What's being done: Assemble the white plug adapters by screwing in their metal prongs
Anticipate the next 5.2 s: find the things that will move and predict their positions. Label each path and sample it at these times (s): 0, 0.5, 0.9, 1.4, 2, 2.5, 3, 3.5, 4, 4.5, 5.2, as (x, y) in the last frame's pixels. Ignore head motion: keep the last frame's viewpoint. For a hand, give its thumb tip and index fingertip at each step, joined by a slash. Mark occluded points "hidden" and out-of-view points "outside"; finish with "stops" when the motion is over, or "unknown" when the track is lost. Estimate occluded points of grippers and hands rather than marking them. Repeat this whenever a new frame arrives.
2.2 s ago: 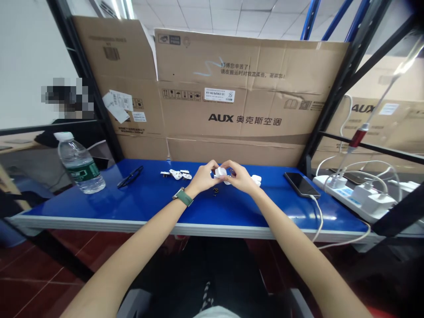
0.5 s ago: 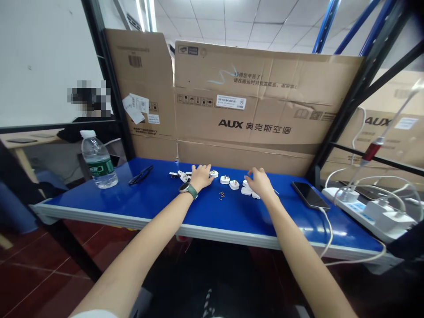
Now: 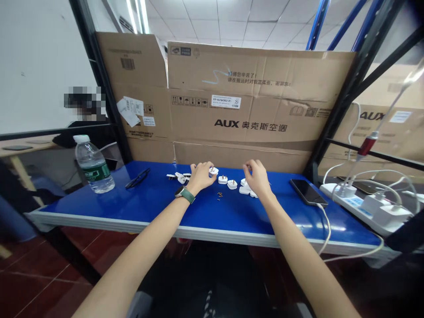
white three-prong plug: (213, 171) (230, 205) stops
small purple-handled screwdriver: (250, 171) (246, 179) (242, 187) (239, 188) (237, 189) (235, 186) (234, 185) (233, 184) (233, 186) (233, 185) (236, 184)
left hand: (216, 175)/(215, 169) (234, 217)/(237, 201) (232, 209)/(239, 202) (232, 211)/(240, 203) (237, 214)/(238, 205) (235, 214)/(234, 203) stops

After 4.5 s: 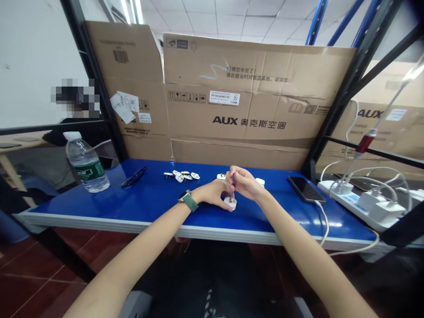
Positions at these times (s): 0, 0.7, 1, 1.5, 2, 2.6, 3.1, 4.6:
right hand: (236, 174)/(234, 177) (238, 168)/(240, 173) (242, 166)/(243, 171) (235, 172)/(236, 176) (235, 166)/(227, 170) (235, 168)/(235, 173) (230, 197)/(232, 197) (232, 189)/(233, 189)

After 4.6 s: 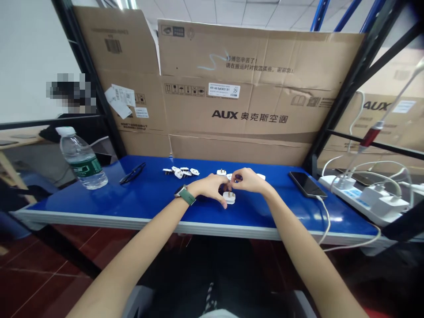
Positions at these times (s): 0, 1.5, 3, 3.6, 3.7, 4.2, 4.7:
white three-prong plug: (229, 198) (228, 197) (222, 173) (207, 178) (204, 178) hidden hidden
white plug cover: hidden hidden (225, 171) (234, 186) (234, 189) (240, 188) (240, 188)
small purple-handled screwdriver: (237, 179) (235, 190) hidden (236, 181) (235, 181) (238, 177) hidden
left hand: (227, 208)/(229, 193) (223, 184)/(218, 182) (225, 180)/(222, 171) (209, 180)/(207, 177) (205, 180)/(204, 177) (212, 175)/(217, 169) (221, 176)/(221, 171)
right hand: (232, 185)/(232, 186) (233, 207)/(230, 196) (228, 176)/(226, 167) (235, 189)/(230, 184) (236, 191)/(229, 185) (235, 181)/(234, 178) (243, 156)/(243, 166)

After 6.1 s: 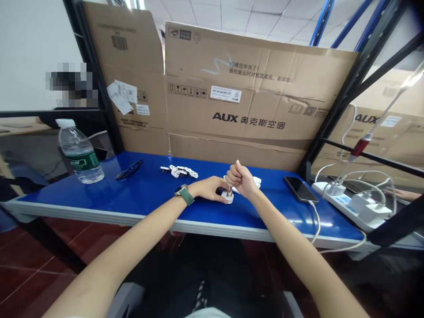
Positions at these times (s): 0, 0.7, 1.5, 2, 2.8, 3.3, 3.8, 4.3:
small purple-handled screwdriver: (233, 181) (231, 180) (232, 179) (231, 179) (233, 178) (232, 177) (238, 174) (242, 173)
left hand: (228, 205)/(232, 197) (228, 204)/(233, 197) (229, 205)/(232, 197) (229, 204)/(232, 198) (229, 205)/(232, 198) (228, 204)/(233, 197) (229, 205)/(233, 197) (228, 187)/(227, 188)
right hand: (237, 160)/(241, 177) (233, 165)/(234, 171) (235, 161)/(231, 169) (234, 166)/(230, 173) (237, 159)/(231, 168) (235, 161)/(228, 168) (249, 153)/(238, 163) (262, 150)/(250, 166)

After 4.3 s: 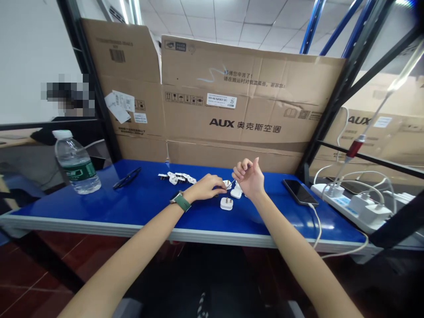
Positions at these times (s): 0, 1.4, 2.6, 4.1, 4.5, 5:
white three-prong plug: (227, 203) (222, 176) (215, 176) hidden hidden hidden
small purple-handled screwdriver: (239, 178) hidden hidden hidden hidden (214, 187)
left hand: (226, 192)/(226, 194) (227, 184)/(228, 176) (220, 179)/(218, 174) (211, 181)/(213, 180) (225, 203)/(226, 203) (219, 192)/(219, 192)
right hand: (258, 155)/(248, 170) (234, 169)/(235, 174) (228, 178)/(226, 171) (224, 183)/(229, 177) (225, 185)/(225, 179) (225, 187)/(221, 183)

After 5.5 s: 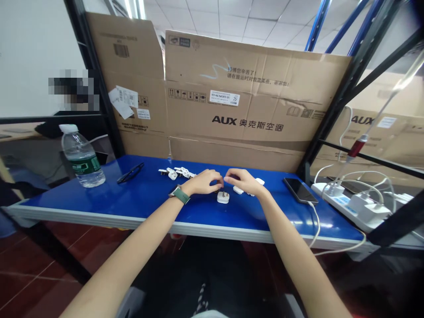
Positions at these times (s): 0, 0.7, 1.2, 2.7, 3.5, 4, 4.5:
small purple-handled screwdriver: (220, 183) (230, 182) stops
left hand: (223, 187)/(222, 188) (227, 205)/(226, 198) stops
right hand: (225, 179)/(228, 183) (234, 161)/(237, 175) (233, 164)/(237, 177) (232, 165)/(233, 178) (231, 165)/(229, 173) (230, 168)/(231, 173) (231, 167)/(227, 176)

